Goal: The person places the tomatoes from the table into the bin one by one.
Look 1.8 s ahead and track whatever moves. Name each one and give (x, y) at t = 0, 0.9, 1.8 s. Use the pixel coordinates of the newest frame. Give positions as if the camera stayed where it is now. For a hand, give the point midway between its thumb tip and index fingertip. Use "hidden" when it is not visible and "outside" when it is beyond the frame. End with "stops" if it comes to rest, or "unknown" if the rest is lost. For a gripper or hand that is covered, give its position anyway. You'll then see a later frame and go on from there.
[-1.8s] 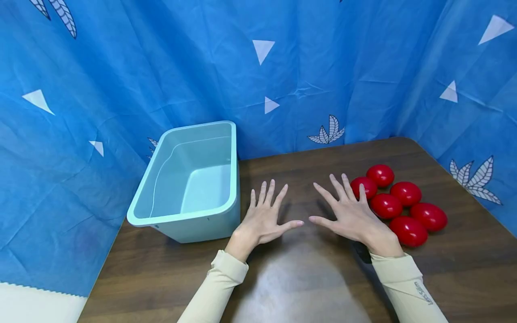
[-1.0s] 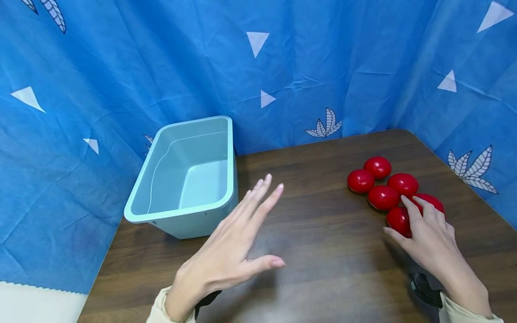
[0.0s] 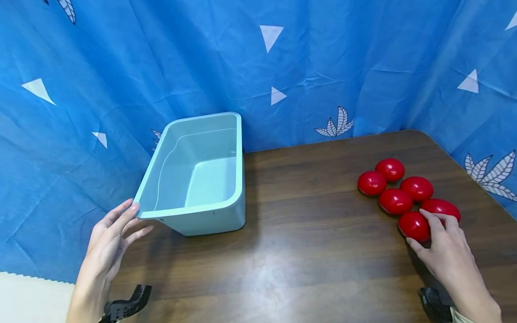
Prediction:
red tomato: (414, 226) (414, 226) (353, 183)
right hand: (422, 230) (421, 228) (368, 188)

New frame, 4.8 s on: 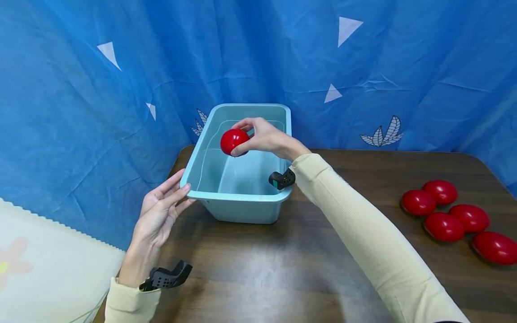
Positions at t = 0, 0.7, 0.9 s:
red tomato: (234, 142) (231, 172) (231, 172)

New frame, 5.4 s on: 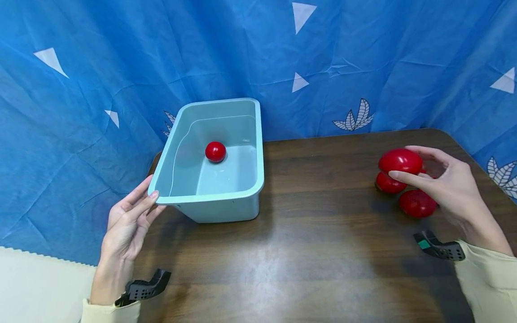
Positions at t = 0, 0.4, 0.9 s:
red tomato: (401, 163) (345, 140) (298, 125)
right hand: (403, 158) (351, 135) (299, 121)

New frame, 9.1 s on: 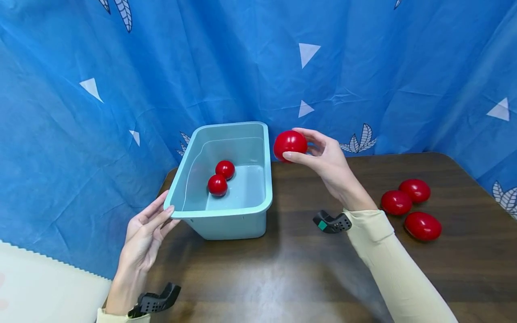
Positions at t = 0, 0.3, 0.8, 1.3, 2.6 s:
red tomato: (291, 145) (262, 144) (239, 143) (234, 150) (229, 152)
right hand: (292, 141) (261, 139) (238, 139) (230, 147) (227, 149)

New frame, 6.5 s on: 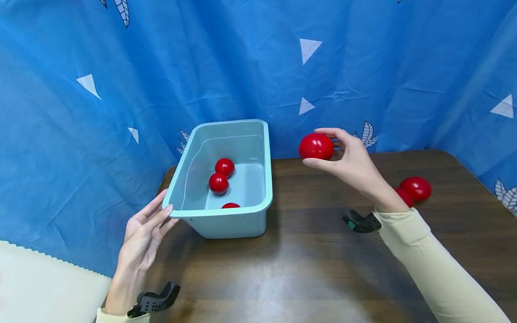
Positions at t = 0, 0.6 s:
red tomato: (316, 148) (247, 123)
right hand: (313, 146) (244, 120)

